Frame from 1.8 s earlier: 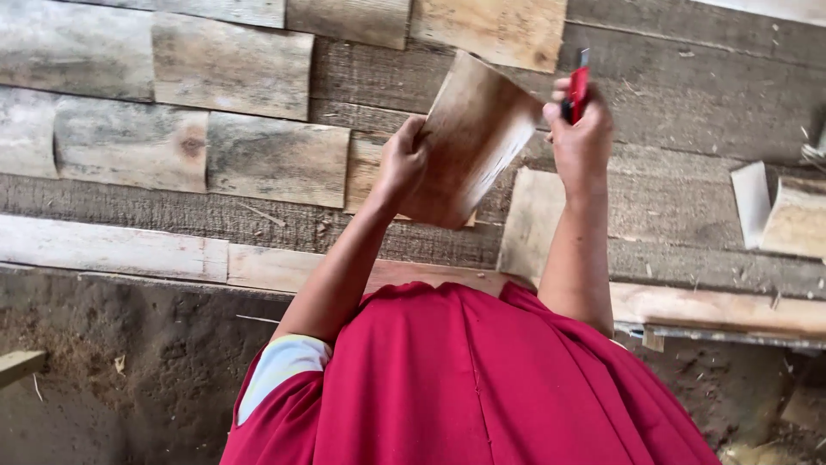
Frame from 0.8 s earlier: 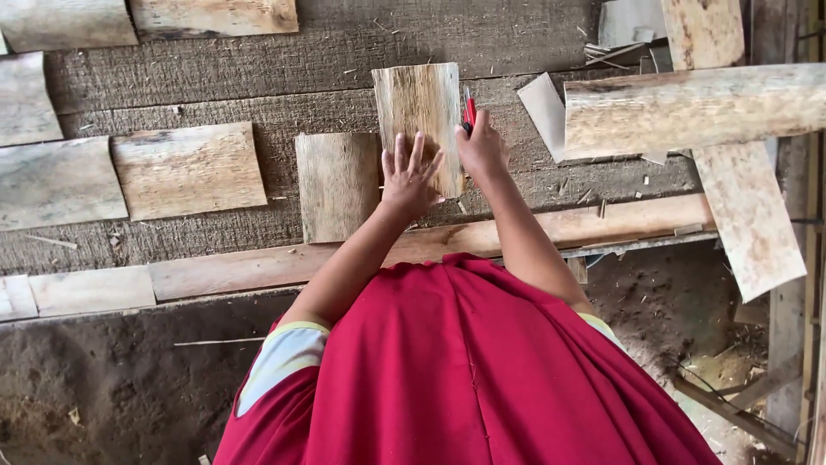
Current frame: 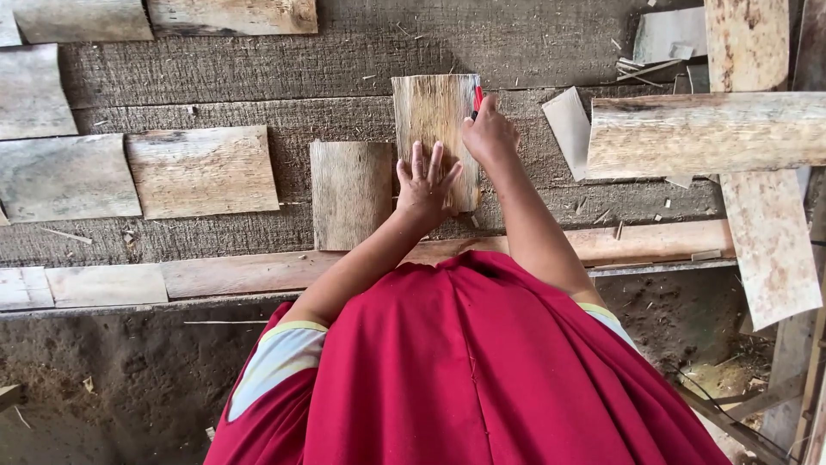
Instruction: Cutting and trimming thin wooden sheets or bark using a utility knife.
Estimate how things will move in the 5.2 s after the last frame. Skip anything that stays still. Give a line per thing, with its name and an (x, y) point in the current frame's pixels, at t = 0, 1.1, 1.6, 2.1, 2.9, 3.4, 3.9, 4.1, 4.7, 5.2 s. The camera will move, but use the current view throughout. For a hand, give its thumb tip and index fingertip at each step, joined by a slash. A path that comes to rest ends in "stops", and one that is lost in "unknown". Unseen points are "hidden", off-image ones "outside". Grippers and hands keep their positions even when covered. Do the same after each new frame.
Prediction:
red utility knife: (478, 101) (480, 138) (485, 156) (485, 178) (491, 200) (485, 194) (484, 195) (486, 180) (434, 128) (385, 85)
short tan veneer sheet: (436, 142) (436, 142) (436, 142) (436, 142) (436, 142) (450, 133) (440, 130) (396, 119) (302, 102) (234, 94)
thin gray veneer strip: hidden hidden hidden hidden (478, 125) (478, 125) (487, 130) (473, 124) (409, 139) (409, 139)
left hand: (457, 211)/(457, 163) (454, 194)/(462, 149) (459, 191)/(466, 147) (459, 189)/(466, 142) (435, 139)/(429, 103) (428, 124)/(401, 85) (416, 100)/(391, 67) (363, 101)/(365, 96) (326, 130)/(312, 115) (295, 132)/(252, 101)
right hand: (468, 120)/(483, 107) (475, 156)/(488, 145) (478, 174)/(490, 166) (475, 197)/(490, 189) (487, 215)/(500, 200) (480, 210)/(488, 203) (485, 212)/(491, 206) (479, 204)/(486, 185) (408, 131)/(423, 121) (365, 93)/(374, 79)

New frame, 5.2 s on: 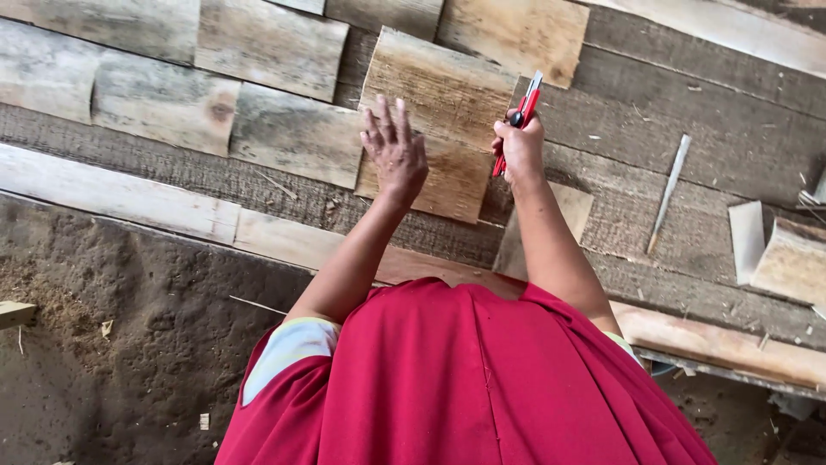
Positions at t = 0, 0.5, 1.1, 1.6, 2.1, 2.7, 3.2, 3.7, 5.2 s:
red utility knife: (519, 121) (506, 119) (501, 120) (500, 115) (508, 140) (524, 159) (551, 186) (632, 173) (564, 176)
short tan veneer sheet: (439, 90) (418, 88) (411, 80) (410, 74) stops
short gray-beige veneer sheet: (549, 230) (549, 230) (549, 230) (549, 230) (549, 230) (549, 230) (543, 231) (550, 176) (502, 177)
left hand: (420, 137)/(400, 99) (438, 147)/(422, 112) (439, 145)/(424, 111) (440, 145)/(426, 112) (441, 154)/(431, 121) (444, 156)/(435, 123) (496, 215)/(506, 184) (468, 189)/(476, 153) (485, 214)/(487, 180)
right hand: (498, 123)/(509, 114) (486, 123)/(496, 114) (485, 123)/(494, 114) (485, 124)/(492, 116) (484, 160)/(499, 150) (507, 174)/(520, 167) (542, 211)/(559, 192) (604, 174)/(617, 176) (542, 189)/(552, 186)

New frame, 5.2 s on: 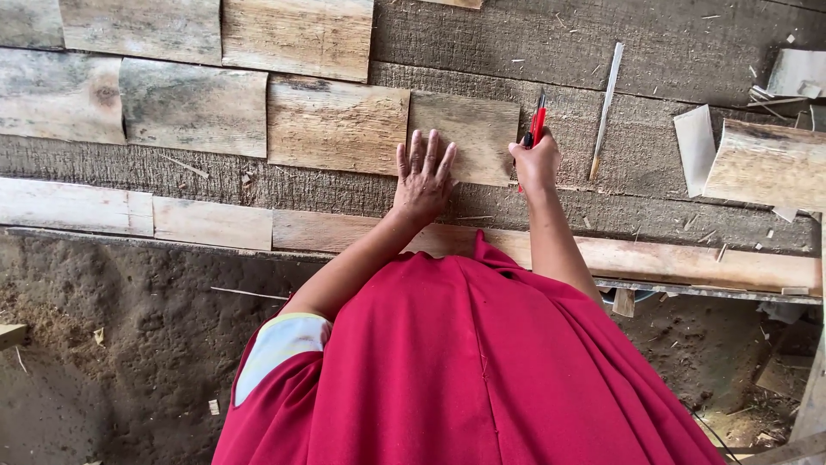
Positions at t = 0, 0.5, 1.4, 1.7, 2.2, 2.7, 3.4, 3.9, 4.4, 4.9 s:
red utility knife: (536, 129) (524, 126) (481, 122) (460, 119) (460, 125) (459, 129) (461, 145) (550, 133) (582, 142) (654, 186)
short gray-beige veneer sheet: (465, 138) (457, 136) (448, 139) (445, 135) (444, 131) (444, 132) (447, 135) stops
thin gray veneer strip: (605, 111) (605, 111) (605, 111) (605, 111) (605, 111) (605, 111) (605, 111) (613, 79) (623, 103) (713, 148)
left hand: (455, 180)/(452, 144) (450, 171)/(446, 141) (423, 134)/(411, 92) (424, 133)/(414, 93) (425, 135)/(413, 94) (424, 138)/(412, 95) (416, 143)/(420, 106) (393, 148)/(415, 113) (479, 179)/(502, 155) (590, 197)/(612, 184)
right hand: (514, 146)/(524, 142) (500, 147)/(513, 142) (461, 138)/(478, 108) (443, 140)/(467, 111) (441, 143)/(466, 125) (440, 145)/(465, 132) (457, 158)/(472, 144) (545, 151)/(564, 139) (568, 159)/(576, 148) (640, 195)/(646, 191)

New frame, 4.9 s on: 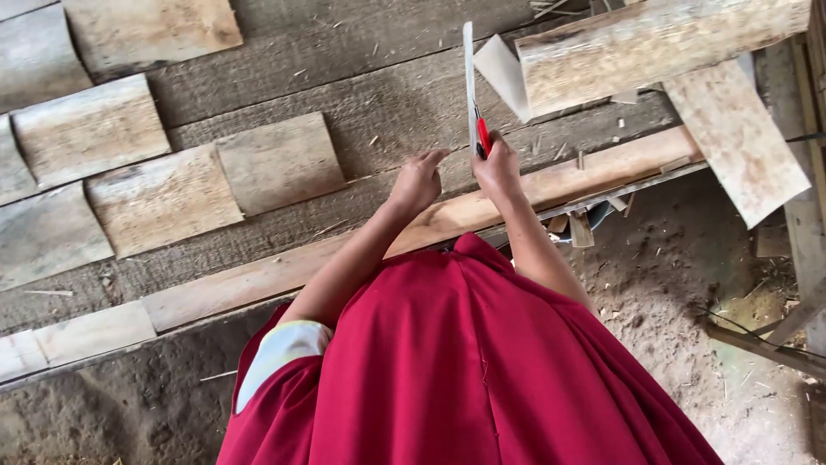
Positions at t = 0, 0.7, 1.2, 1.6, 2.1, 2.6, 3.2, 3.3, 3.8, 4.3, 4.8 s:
red utility knife: (483, 137) (594, 114) (559, 73) (472, 106) (424, 114) (407, 115) (395, 116) (395, 117) (383, 115) (398, 112) (405, 108)
thin gray veneer strip: (470, 93) (468, 147) stops
long tan veneer sheet: (665, 46) (592, 65) (498, 74) (428, 64) (378, 66) (361, 76) (349, 80) (348, 81) (335, 81) (323, 84) (313, 84)
left hand: (435, 171)/(449, 151) (490, 106)/(486, 103) (330, 129)/(323, 118) (226, 140)/(219, 128) (235, 148)/(192, 126) (252, 159)/(231, 122) (251, 161)/(229, 126) (253, 161)/(230, 127) (244, 146)/(223, 126) (245, 146)/(224, 125) (251, 150)/(227, 131)
right hand: (473, 150)/(482, 144) (576, 127)/(580, 122) (542, 71)/(554, 70) (456, 81)/(470, 87) (407, 96)/(423, 100) (383, 97)/(401, 103) (375, 100)/(392, 108) (373, 98)/(391, 107) (368, 105)/(374, 104) (381, 102)/(388, 102) (384, 103)/(398, 102)

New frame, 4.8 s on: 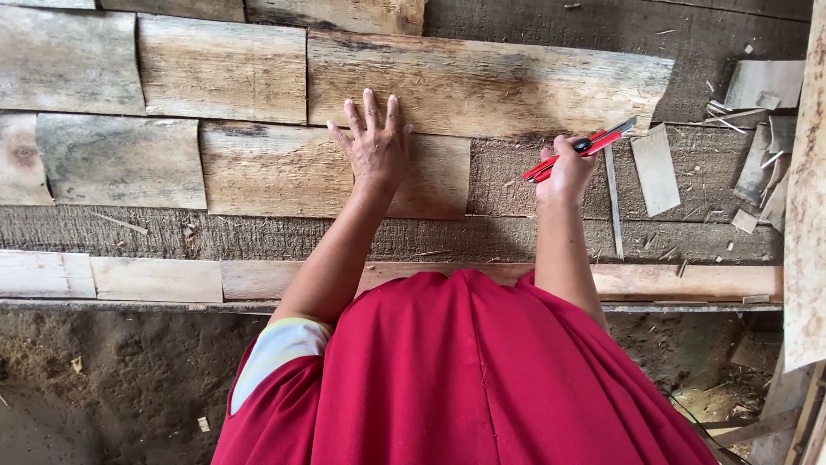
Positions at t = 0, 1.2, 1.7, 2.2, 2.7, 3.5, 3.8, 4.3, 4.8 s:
red utility knife: (580, 150) (520, 121) (515, 103) (516, 112) (514, 110) (510, 169) (508, 192) (568, 184) (620, 182)
long tan veneer sheet: (488, 85) (491, 103) (491, 103) (491, 103) (491, 103) (491, 103) (500, 99) (456, 90) (461, 104)
small pale veneer rectangle: (656, 169) (656, 169) (656, 169) (656, 169) (656, 169) (656, 169) (656, 169) (656, 169) (608, 157)
left hand: (410, 130)/(393, 102) (485, 144)/(485, 99) (481, 144)/(485, 101) (485, 141)/(485, 98) (484, 141)/(485, 98) (492, 135)/(487, 89) (492, 135)/(490, 90) (514, 151)/(525, 111) (580, 236)/(608, 211)
right hand: (560, 135)/(576, 142) (509, 118)/(518, 116) (507, 105)/(522, 104) (509, 104)/(524, 99) (507, 108)/(521, 104) (505, 171)/(515, 173) (502, 194)/(519, 190) (557, 199)/(571, 183) (603, 198)/(631, 179)

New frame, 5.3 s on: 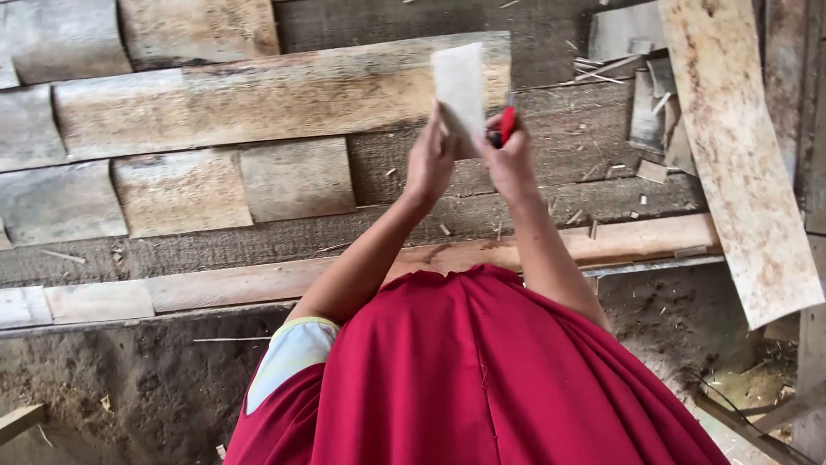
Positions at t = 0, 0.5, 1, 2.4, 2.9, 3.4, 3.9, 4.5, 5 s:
red utility knife: (505, 127) (375, 128) (365, 127) (370, 122) (357, 104) (361, 130) (365, 180) (359, 120) (362, 122)
small pale veneer rectangle: (460, 99) (328, 97) (322, 96) (324, 105) stops
left hand: (458, 137)/(438, 100) (325, 129)/(309, 91) (336, 130)/(326, 90) (329, 130)/(327, 88) (334, 143)/(331, 95) (337, 143)/(333, 96) (333, 139)/(332, 91) (338, 148)/(333, 98) (337, 147)/(333, 99)
right hand: (476, 137)/(486, 131) (353, 133)/(361, 123) (351, 139)/(355, 127) (357, 109)/(366, 107) (346, 90)/(356, 85) (345, 109)/(359, 108) (363, 161)/(368, 160) (345, 97)/(361, 95) (337, 100)/(362, 99)

